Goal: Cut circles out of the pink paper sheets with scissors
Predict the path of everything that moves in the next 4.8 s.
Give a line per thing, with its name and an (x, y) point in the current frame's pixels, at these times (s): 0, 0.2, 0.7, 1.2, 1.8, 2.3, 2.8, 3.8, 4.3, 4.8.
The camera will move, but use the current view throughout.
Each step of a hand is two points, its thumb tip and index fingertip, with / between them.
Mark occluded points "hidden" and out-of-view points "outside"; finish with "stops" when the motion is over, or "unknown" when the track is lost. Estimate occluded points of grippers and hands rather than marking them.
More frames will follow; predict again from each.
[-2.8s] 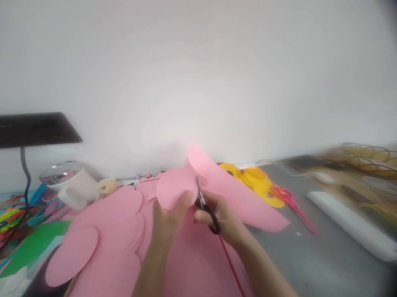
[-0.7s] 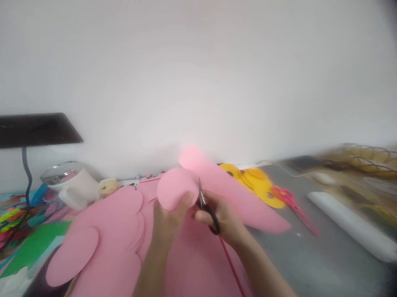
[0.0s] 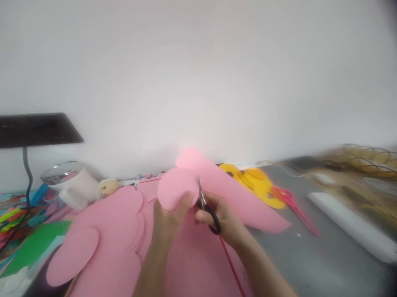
black-handled scissors: (205, 207) (205, 207) (206, 207) (205, 208) (206, 207) (206, 206) (205, 206) (206, 205) (210, 200) (209, 200)
pink paper circle: (178, 189) (177, 189) (177, 188) (175, 184) (178, 189) (178, 187) (177, 184) (179, 185) (159, 178) (122, 202)
left hand: (191, 191)/(189, 193) (190, 191)/(187, 194) (189, 192)/(187, 202) (186, 193)/(183, 199) (191, 194)/(187, 199) (189, 196)/(184, 202) (185, 196)/(178, 207) (188, 195)/(180, 206) (169, 183)/(171, 194) (174, 183)/(145, 176)
right hand: (192, 216)/(197, 213) (192, 216)/(197, 212) (198, 219)/(195, 210) (196, 218)/(194, 213) (192, 216)/(198, 211) (193, 216)/(197, 211) (195, 216)/(194, 211) (195, 213)/(195, 210) (200, 207)/(204, 211) (200, 206)/(200, 209)

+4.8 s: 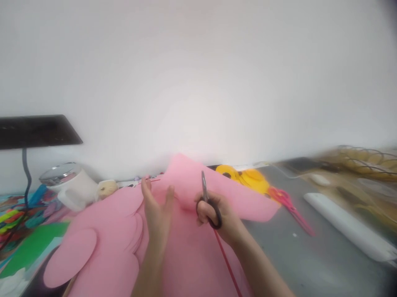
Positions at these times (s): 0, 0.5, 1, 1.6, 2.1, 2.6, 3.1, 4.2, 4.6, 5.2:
black-handled scissors: (207, 200) (201, 210) (210, 203) (217, 208) (203, 208) (200, 207) (200, 207) (201, 202) stops
pink paper sheet: (214, 186) (208, 186) (202, 166) (210, 166) (186, 153) (182, 151) (190, 151) (188, 154) stops
left hand: (172, 184)/(144, 177) (165, 184)/(164, 184) (183, 190)/(176, 179) (192, 204)/(189, 197) (175, 185)/(171, 178) (170, 185)/(163, 176) (176, 185)/(164, 174) (182, 190)/(176, 185) (184, 191)/(177, 184) (185, 191)/(177, 182)
right hand: (198, 207)/(198, 210) (189, 224)/(188, 218) (193, 204)/(195, 200) (201, 206)/(201, 206) (185, 216)/(190, 208) (186, 216)/(188, 205) (184, 216)/(193, 214) (190, 218)/(189, 204) (188, 220)/(189, 203) (189, 216)/(195, 199)

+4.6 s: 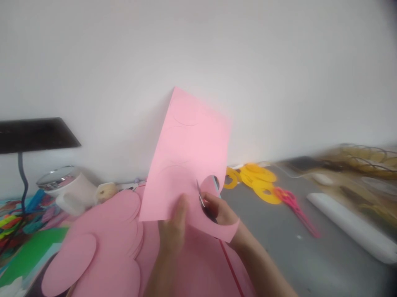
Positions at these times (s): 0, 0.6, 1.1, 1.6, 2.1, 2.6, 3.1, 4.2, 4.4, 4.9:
pink paper sheet: (189, 155) (191, 157) (190, 158) (190, 156) (191, 158) (191, 158) (190, 158) (193, 163) stops
left hand: (185, 194)/(178, 186) (187, 194)/(178, 185) (186, 195)/(178, 184) (184, 196)/(181, 187) (188, 196)/(181, 187) (186, 197)/(180, 190) (186, 198)/(178, 186) (183, 197)/(180, 191) (176, 196)/(175, 188) (186, 199)/(180, 185)
right hand: (190, 224)/(190, 206) (191, 219)/(196, 202) (194, 214)/(199, 202) (192, 215)/(200, 202) (192, 214)/(199, 202) (192, 214)/(199, 203) (195, 215)/(200, 204) (199, 216)/(204, 203) stops

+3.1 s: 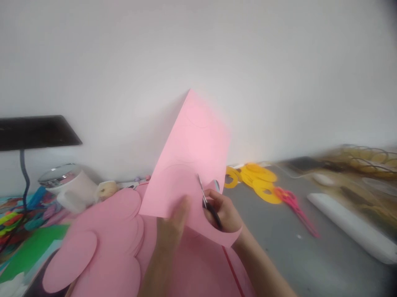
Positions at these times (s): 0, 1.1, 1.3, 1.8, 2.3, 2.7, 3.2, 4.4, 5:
pink paper sheet: (191, 157) (194, 162) (194, 162) (193, 163) (193, 166) (192, 168) (192, 169) (197, 162) (192, 175)
left hand: (187, 197)/(178, 185) (183, 196)/(180, 190) (176, 195)/(175, 187) (187, 198)/(180, 184) unknown
right hand: (196, 214)/(201, 202) (199, 215)/(204, 202) (199, 215)/(204, 203) (198, 213)/(205, 204) (194, 214)/(204, 205) (196, 212)/(203, 208) (198, 212)/(206, 211) (194, 203)/(202, 200) (200, 207)/(204, 203)

